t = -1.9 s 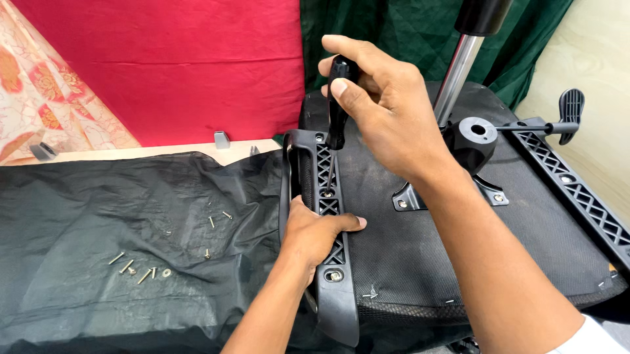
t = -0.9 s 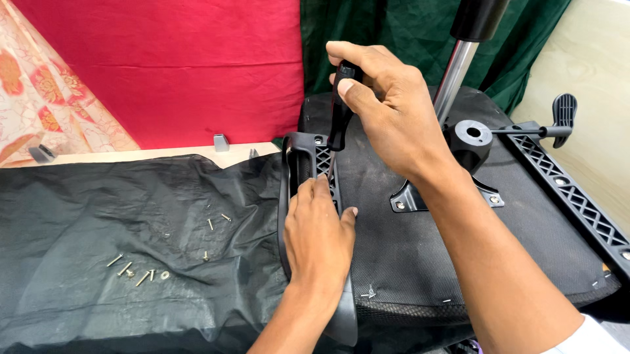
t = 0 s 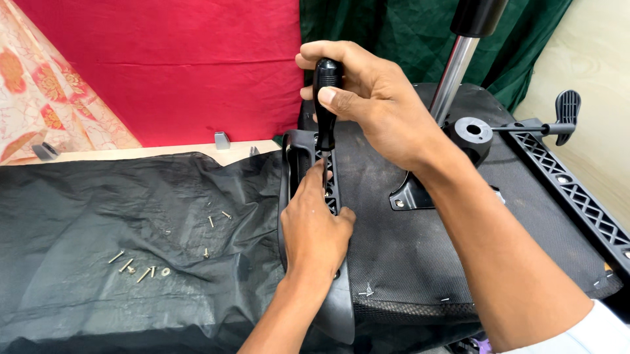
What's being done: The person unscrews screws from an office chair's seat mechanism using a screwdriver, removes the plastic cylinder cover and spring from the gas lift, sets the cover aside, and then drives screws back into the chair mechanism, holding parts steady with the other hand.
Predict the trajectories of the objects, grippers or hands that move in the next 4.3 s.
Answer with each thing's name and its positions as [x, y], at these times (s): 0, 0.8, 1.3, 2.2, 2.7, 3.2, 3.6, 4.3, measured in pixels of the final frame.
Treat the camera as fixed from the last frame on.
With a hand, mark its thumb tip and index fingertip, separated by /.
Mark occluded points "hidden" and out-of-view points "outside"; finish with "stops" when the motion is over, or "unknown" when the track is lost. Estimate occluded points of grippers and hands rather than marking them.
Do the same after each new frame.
black-handled screwdriver: [326, 129] [339, 129] [340, 130] [341, 132] [335, 132] [329, 134] [324, 95] [337, 126]
left hand: [344, 209]/[321, 160] [338, 167]/[334, 162] [335, 169]/[329, 167] [330, 176]/[333, 169] [327, 177]/[331, 167] [329, 175]/[329, 169] [326, 178]/[330, 167] [331, 171]/[333, 168]
right hand: [326, 100]/[310, 58] [309, 49]/[340, 94] [303, 39]/[317, 91] [326, 81]/[329, 74] [319, 105]/[306, 68] [317, 101]/[296, 62] [307, 96]/[316, 65] [323, 91]/[331, 61]

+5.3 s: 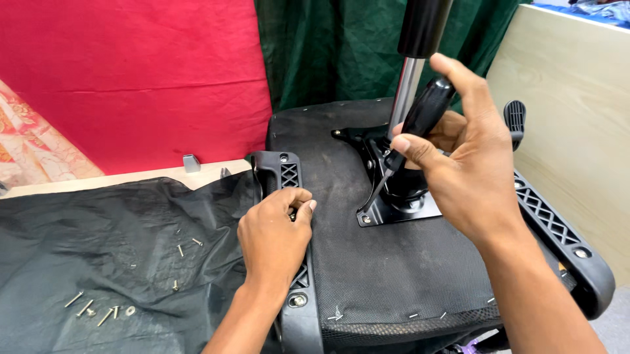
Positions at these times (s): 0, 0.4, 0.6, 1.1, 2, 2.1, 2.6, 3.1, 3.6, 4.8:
black-handled screwdriver: [405, 146] [401, 162] [402, 166] [401, 165] [393, 162] [392, 165] [396, 168] [390, 166] [440, 189] [480, 219]
black plastic cylinder cover (tension knob): [408, 179] [408, 179] [408, 179] [408, 179] [408, 179] [408, 179] [408, 179] [408, 179] [408, 179] [496, 136]
left hand: [311, 203]/[306, 197] [354, 202]/[354, 190] [359, 204]/[353, 194] [364, 206]/[367, 199] [373, 204]/[370, 202] [374, 205]/[369, 204] [359, 193]/[364, 180] [367, 199]/[360, 201] [370, 197]/[360, 198] [452, 156]/[448, 134]
right hand: [394, 140]/[433, 59] [387, 159]/[421, 80] [391, 158]/[428, 83] [389, 159]/[429, 81] [372, 127]/[386, 90] [373, 130]/[382, 90] [360, 124]/[377, 94] [354, 126]/[370, 84] [454, 165]/[465, 151] [464, 177]/[461, 169]

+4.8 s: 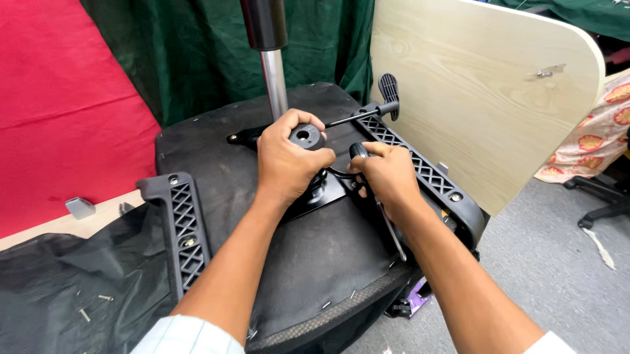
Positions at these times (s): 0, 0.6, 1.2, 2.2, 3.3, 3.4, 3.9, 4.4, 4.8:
black-handled screwdriver: [377, 200] [355, 156] [367, 173] stops
left hand: [328, 151]/[319, 130] [334, 148]/[320, 124] [334, 139]/[319, 129] [333, 123]/[316, 120] [331, 145]/[319, 125] [325, 153]/[321, 132] [331, 123]/[310, 126] [323, 159]/[287, 134] [293, 184]/[252, 146]
right hand: [354, 164]/[352, 156] [344, 147]/[347, 127] [305, 161]/[323, 111] [349, 113]/[308, 121] [336, 115]/[299, 120] [333, 115]/[299, 118] [341, 112]/[299, 113] [277, 149]/[305, 123] [281, 147]/[294, 129]

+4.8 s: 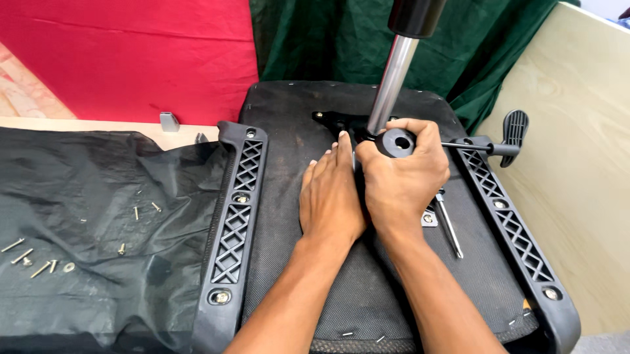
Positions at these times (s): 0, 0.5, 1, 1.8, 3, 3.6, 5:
left hand: [359, 184]/[338, 128] [385, 200]/[336, 131] [386, 199]/[336, 126] [380, 190]/[333, 128] [400, 205]/[336, 125] [351, 174]/[335, 129] [392, 207]/[335, 126]
right hand: [370, 142]/[392, 130] [358, 145]/[381, 125] [363, 145]/[377, 129] [364, 136]/[377, 130] [367, 170]/[372, 138] [361, 132]/[398, 132] [365, 167]/[374, 134]

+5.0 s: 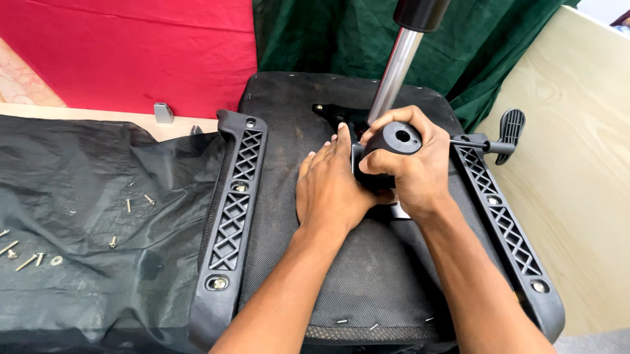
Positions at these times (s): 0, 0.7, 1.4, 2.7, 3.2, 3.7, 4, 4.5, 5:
left hand: [393, 203]/[338, 123] [347, 167]/[337, 122] [397, 200]/[335, 123] [376, 180]/[335, 125] [388, 192]/[336, 121] [402, 200]/[337, 124] [358, 157]/[342, 112] [353, 173]/[337, 123] [399, 200]/[336, 119]
right hand: [368, 162]/[377, 130] [368, 126]/[406, 117] [364, 153]/[374, 124] [357, 134]/[388, 118] [364, 144]/[381, 123] [376, 164]/[373, 131] [358, 134]/[403, 121] [372, 136]/[395, 127] [370, 163]/[377, 129]

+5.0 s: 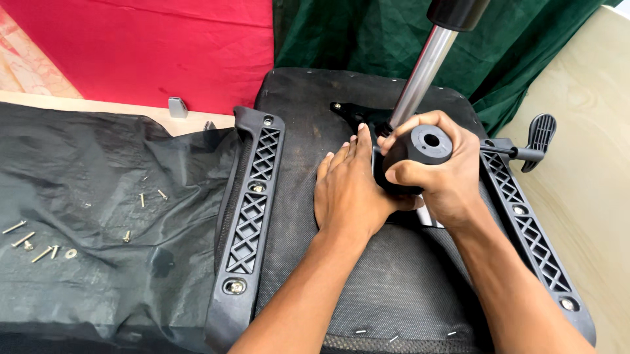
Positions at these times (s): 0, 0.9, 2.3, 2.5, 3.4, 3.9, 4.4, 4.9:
left hand: [421, 209]/[356, 122] [389, 183]/[358, 122] [396, 188]/[356, 123] [423, 206]/[355, 123] [411, 205]/[359, 125] [426, 212]/[360, 129] [370, 178]/[355, 126] [419, 209]/[353, 126]
right hand: [393, 170]/[402, 135] [391, 140]/[411, 124] [384, 150]/[405, 128] [402, 178]/[396, 137] [389, 153]/[404, 128] [403, 177]/[401, 144] [391, 138]/[420, 127] [401, 183]/[395, 140]

